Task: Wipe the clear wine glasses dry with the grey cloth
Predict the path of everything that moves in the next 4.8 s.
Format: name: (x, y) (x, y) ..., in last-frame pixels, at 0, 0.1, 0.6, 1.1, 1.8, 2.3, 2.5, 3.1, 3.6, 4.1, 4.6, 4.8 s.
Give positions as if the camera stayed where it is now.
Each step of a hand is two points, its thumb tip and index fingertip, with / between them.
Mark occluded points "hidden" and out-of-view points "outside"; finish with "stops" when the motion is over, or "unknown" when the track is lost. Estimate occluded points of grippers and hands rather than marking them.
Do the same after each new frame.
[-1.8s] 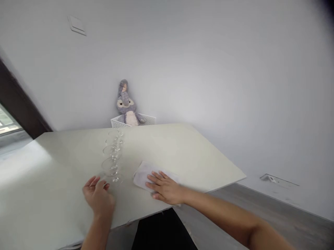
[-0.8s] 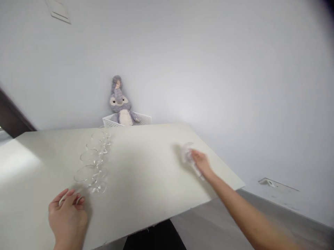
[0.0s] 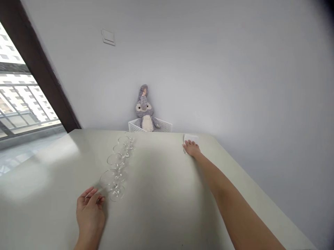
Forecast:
grey cloth: (190, 142) (197, 145) (156, 185) (170, 197) (167, 176) (170, 172) (172, 177) (169, 176) (168, 178) (166, 178) (169, 174) (176, 167)
clear wine glass: (113, 184) (113, 184) (113, 184) (114, 183) (162, 159) (164, 164) (164, 166) (165, 164) (163, 165) (164, 167) (167, 166) (169, 162)
left hand: (100, 193)/(93, 190) (100, 192)/(93, 190) (102, 203)/(97, 198) (108, 186)/(117, 185) (160, 157)/(160, 152) (169, 169)/(168, 159) (169, 170)/(169, 159) (167, 166)/(167, 158) (166, 166)/(168, 161) (165, 165)/(168, 163) (167, 166)/(170, 161) (165, 166)/(167, 160)
right hand: (183, 145)/(185, 142) (190, 147)/(192, 144) (163, 205)/(157, 192) (175, 184)/(171, 187) (171, 168)/(166, 161) (171, 174)/(169, 175) (174, 170)/(170, 172) (172, 173)/(168, 175) (168, 177)/(165, 179) (168, 174)/(165, 177) (168, 177)/(168, 182) (173, 171)/(173, 176)

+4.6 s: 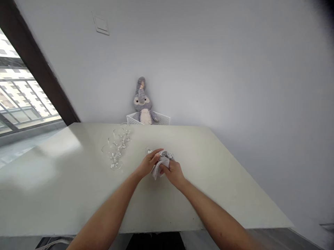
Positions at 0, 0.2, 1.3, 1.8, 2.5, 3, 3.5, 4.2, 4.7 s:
grey cloth: (162, 162) (169, 156) (163, 147) (172, 154) (168, 156) (157, 184) (166, 153) (167, 159) (164, 170)
clear wine glass: (160, 155) (163, 151) (162, 155) (172, 162) (166, 151) (157, 157) (155, 151) (152, 153) (159, 159)
left hand: (159, 154)/(163, 151) (158, 155)/(160, 150) (154, 155)/(153, 155) (167, 166)/(167, 157) (166, 161)/(162, 147) (152, 157)/(161, 151) (159, 153)/(152, 147) (159, 157)/(147, 146) (164, 163)/(154, 150)
right hand: (160, 165)/(161, 170) (166, 160)/(166, 164) (168, 161)/(164, 152) (178, 148)/(175, 154) (164, 159)/(161, 156) (162, 173)/(160, 173) (169, 160)/(168, 151) (163, 163)/(162, 161) (162, 160)/(161, 156)

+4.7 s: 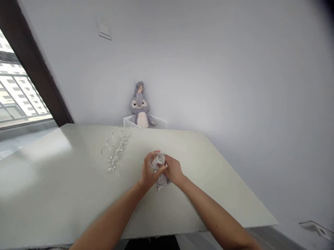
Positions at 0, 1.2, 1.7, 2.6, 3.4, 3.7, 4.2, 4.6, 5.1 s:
grey cloth: (162, 174) (162, 176) (160, 172) (169, 168) (160, 167) (160, 170) (159, 169) (160, 167) (163, 170)
clear wine glass: (158, 162) (184, 137) stops
clear wine glass: (110, 158) (110, 158) (110, 158) (148, 151) (155, 156) (156, 156) (156, 156) (157, 158) (161, 161)
left hand: (163, 166)/(154, 153) (153, 159)/(149, 149) (113, 169)/(115, 171) (145, 151)/(143, 149) (161, 159)/(161, 150) (159, 157)/(161, 149) (158, 157)/(160, 149) (155, 154)/(156, 149) (157, 164)/(157, 159)
right hand: (161, 163)/(160, 159) (172, 153)/(175, 160) (163, 161)/(165, 162) (174, 155)/(175, 149) (168, 157)/(162, 160) (162, 167)/(160, 166) (165, 161)/(161, 161) (162, 167)/(158, 165) (166, 168)/(162, 167)

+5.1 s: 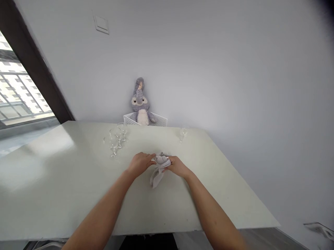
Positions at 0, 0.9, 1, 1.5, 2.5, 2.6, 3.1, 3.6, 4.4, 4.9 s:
grey cloth: (160, 167) (162, 154) (166, 155) (162, 153) (154, 160) (151, 162) (157, 158) (160, 175) (155, 157) (151, 179)
clear wine glass: (159, 159) (163, 160) (166, 162) (159, 149) (148, 160) (145, 156) (145, 149) (152, 154) (138, 151) (147, 151)
left hand: (155, 162)/(155, 156) (158, 164)/(158, 161) (160, 167)/(162, 159) (157, 156)/(152, 146) (148, 148)/(148, 151) (145, 147)/(145, 149) (150, 150)/(143, 144) (153, 153)/(155, 147) (133, 146)/(135, 149) (151, 152)/(141, 144)
right hand: (163, 166)/(160, 165) (163, 158)/(161, 155) (167, 154)/(165, 155) (168, 152)/(163, 150) (157, 166)/(153, 161) (154, 168)/(150, 165) (157, 165)/(154, 153) (158, 170)/(157, 171) (154, 167)/(152, 154) (159, 161)/(158, 156)

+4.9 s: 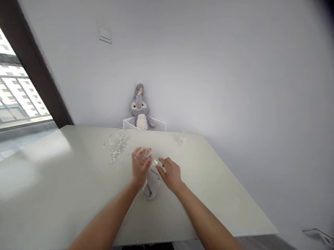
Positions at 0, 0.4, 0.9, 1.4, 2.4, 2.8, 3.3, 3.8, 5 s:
grey cloth: (151, 185) (151, 185) (151, 185) (151, 185) (157, 177) (165, 174) (156, 167) (156, 170) (154, 173)
clear wine glass: (148, 158) (184, 146) stops
clear wine glass: (111, 150) (111, 150) (111, 150) (111, 150) (112, 150) (148, 153) (151, 158) (151, 161) (151, 161)
left hand: (151, 159)/(142, 150) (158, 163)/(153, 153) (153, 161)/(150, 155) (148, 158)/(147, 154) (105, 153)/(112, 152) (143, 152)/(144, 148) (148, 159)/(149, 152) (154, 166)/(156, 155) (153, 163)/(156, 155)
right hand: (159, 166)/(158, 161) (177, 151)/(178, 156) (183, 148)/(183, 151) (182, 152)/(182, 152) (167, 159)/(166, 158) (173, 157)/(173, 154) (156, 172)/(155, 158) (159, 164)/(155, 167) (155, 170)/(152, 170)

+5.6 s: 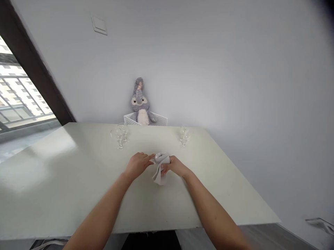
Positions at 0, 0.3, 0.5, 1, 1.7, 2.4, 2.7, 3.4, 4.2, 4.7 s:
grey cloth: (161, 167) (163, 160) (169, 150) (159, 158) (163, 147) (159, 163) (154, 170) (158, 158) (156, 177) (156, 177)
clear wine glass: (158, 159) (157, 159) (151, 148) (163, 165) (157, 155) (158, 150) (151, 156) (147, 150) (156, 149) (193, 147)
left hand: (152, 163)/(154, 156) (150, 162)/(152, 158) (144, 155)/(144, 151) (157, 168)/(156, 167) (154, 158)/(156, 158) (154, 158)/(152, 149) (152, 154)/(150, 148) (153, 156)/(145, 143) (164, 156)/(152, 139) (125, 149)/(125, 148)
right hand: (162, 166)/(159, 167) (164, 164)/(160, 162) (170, 155)/(166, 153) (161, 157)/(160, 161) (158, 161)/(156, 151) (158, 158)/(155, 159) (154, 166)/(153, 166) (158, 156)/(157, 157) (166, 163)/(166, 159) (189, 154)/(189, 159)

